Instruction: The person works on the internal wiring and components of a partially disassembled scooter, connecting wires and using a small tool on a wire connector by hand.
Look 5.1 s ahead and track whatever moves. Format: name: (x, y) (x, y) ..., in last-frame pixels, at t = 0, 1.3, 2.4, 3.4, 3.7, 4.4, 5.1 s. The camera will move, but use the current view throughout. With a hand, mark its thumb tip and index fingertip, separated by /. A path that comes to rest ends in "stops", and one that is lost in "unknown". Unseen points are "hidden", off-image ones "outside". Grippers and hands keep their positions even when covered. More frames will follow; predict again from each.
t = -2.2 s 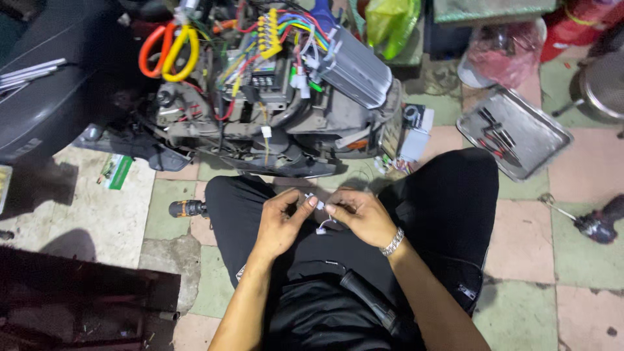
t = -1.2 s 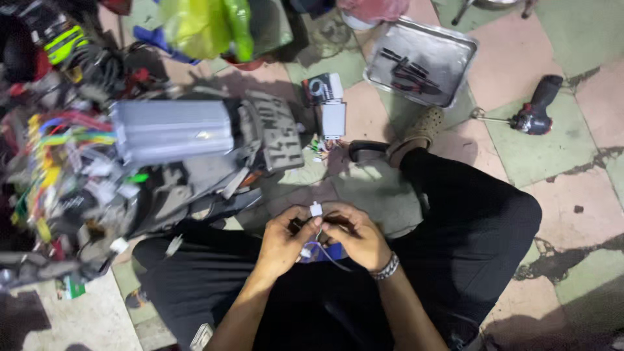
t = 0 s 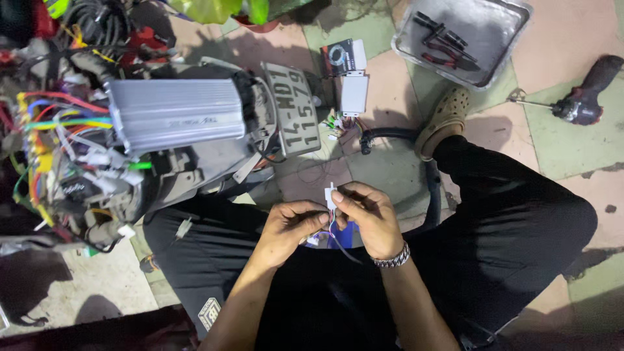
black throttle grip with cable and white connectors: (331, 201) (196, 289) (160, 313) outside (127, 329) outside outside
left hand: (325, 219)/(333, 217) (196, 311)/(201, 301) outside/(169, 342) outside (139, 332)/(149, 328) outside outside
right hand: (336, 197)/(333, 196) (196, 288)/(201, 281) (173, 307)/(176, 296) outside/(183, 344) outside/(168, 345) outside outside

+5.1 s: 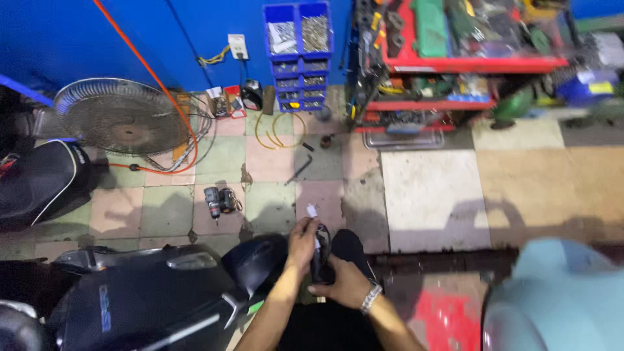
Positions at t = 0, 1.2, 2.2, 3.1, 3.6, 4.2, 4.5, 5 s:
black throttle grip with cable and white connectors: (318, 244) (276, 170) (273, 124) (264, 111) (241, 162) (260, 348) outside outside
thin metal pick with bent end: (546, 185) hidden hidden hidden (287, 156) (248, 289) outside outside
left hand: (315, 220)/(316, 218) (282, 171)/(287, 170) (280, 124)/(283, 124) (270, 112)/(276, 110) (252, 162)/(255, 157) (264, 339)/(267, 330) outside outside
right hand: (314, 289)/(324, 266) (335, 40)/(338, 39) outside outside (282, 154)/(277, 161) (255, 285)/(259, 287) outside outside

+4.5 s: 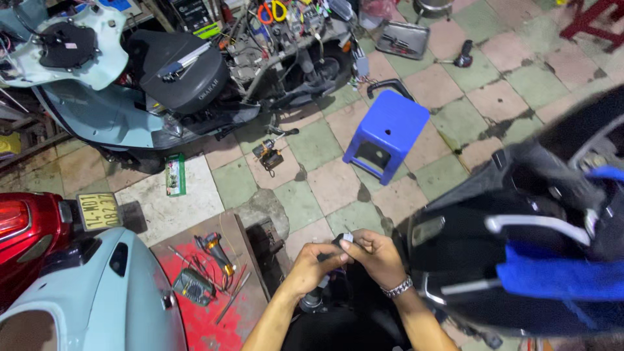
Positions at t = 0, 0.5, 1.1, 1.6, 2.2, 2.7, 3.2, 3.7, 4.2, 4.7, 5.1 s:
black throttle grip with cable and white connectors: (346, 240) (343, 75) outside outside outside (356, 23) (349, 11) stops
thin metal pick with bent end: (381, 223) (363, 70) outside outside outside (363, 5) stops
left hand: (345, 259)/(348, 262) (344, 67)/(343, 72) outside outside outside (351, 18)/(356, 20) (349, 9)/(350, 10) stops
right hand: (347, 244)/(344, 236) (352, 76)/(354, 85) outside outside outside (363, 24)/(359, 25) (374, 6)/(373, 10) (370, 8)/(362, 8) stops

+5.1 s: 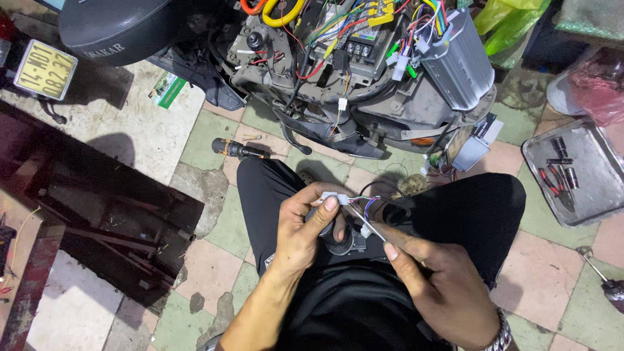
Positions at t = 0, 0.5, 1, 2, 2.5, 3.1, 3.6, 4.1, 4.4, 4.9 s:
thin metal pick with bent end: (384, 240) (383, 237) (363, 236) (379, 221) (386, 231) (378, 218) (377, 220) (377, 219) (377, 221) (371, 218)
left hand: (335, 201)/(349, 198) (339, 200)/(351, 199) (334, 198)/(348, 195) (340, 203)/(349, 194) (350, 212)/(355, 203) (339, 204)/(347, 197) (336, 209)/(347, 201) (339, 208)/(347, 201) (344, 210)/(348, 201) (346, 209)/(343, 194)
right hand: (389, 251)/(376, 222) (383, 246)/(372, 224) (363, 240)/(361, 219) (377, 217)/(365, 195) (384, 230)/(365, 207) (380, 221)/(359, 199) (384, 223)/(361, 204) (381, 220)/(361, 205) (385, 225)/(364, 205) (369, 220)/(356, 196)

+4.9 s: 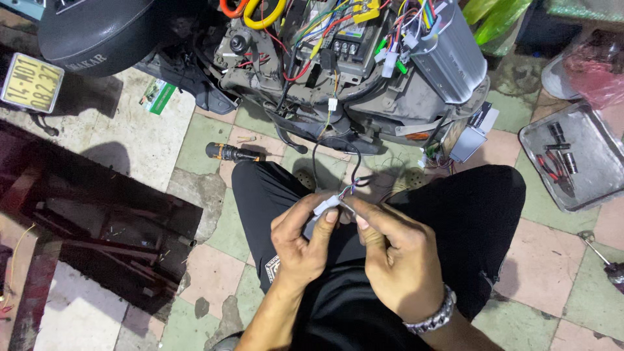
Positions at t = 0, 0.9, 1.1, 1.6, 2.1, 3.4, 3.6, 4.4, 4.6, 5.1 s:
black throttle grip with cable and white connectors: (329, 204) (331, 197) (329, 199) (331, 200) (340, 208) (335, 203) (335, 202) (339, 206) (336, 206) (334, 203)
thin metal pick with bent end: (363, 217) (365, 205) (372, 211) (373, 212) (412, 213) (401, 227) (401, 227) (420, 226) (414, 232) hidden
left hand: (337, 209)/(334, 194) (331, 204)/(338, 196) (329, 206)/(338, 195) (325, 205)/(339, 193) (337, 209)/(349, 203) (336, 208)/(341, 198) (337, 208)/(341, 198) (346, 210)/(346, 198) (342, 211)/(338, 195) (341, 204)/(333, 191)
right hand: (361, 219)/(347, 195) (369, 203)/(366, 183) (363, 210)/(358, 193) (363, 213)/(355, 194) (377, 219)/(368, 200) (362, 213)/(360, 200) (359, 214)/(359, 200) (368, 215)/(359, 199) (361, 215)/(354, 201) (350, 202)/(347, 189)

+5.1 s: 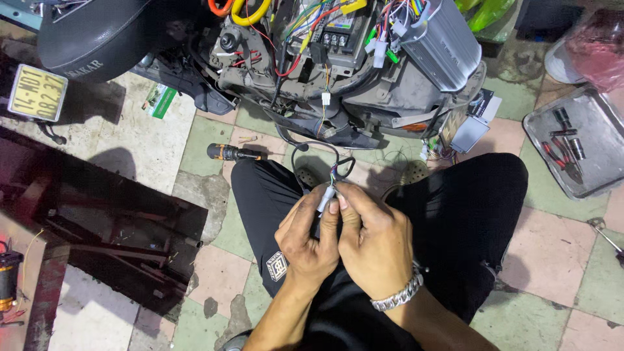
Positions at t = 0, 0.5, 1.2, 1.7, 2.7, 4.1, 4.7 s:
thin metal pick with bent end: hidden hidden (349, 206) (348, 205) (397, 237) (365, 201) (408, 207)
left hand: (333, 198)/(326, 186) (333, 195)/(324, 186) (327, 205)/(333, 197) (318, 203)/(333, 196) (338, 204)/(333, 192) (320, 194)/(332, 194) (329, 204)/(338, 205)
right hand: (342, 196)/(339, 183) (341, 195)/(338, 181) (341, 203)/(341, 192) (343, 209)/(336, 200) (349, 204)/(344, 188) (360, 200)/(357, 192) (363, 207)/(354, 184)

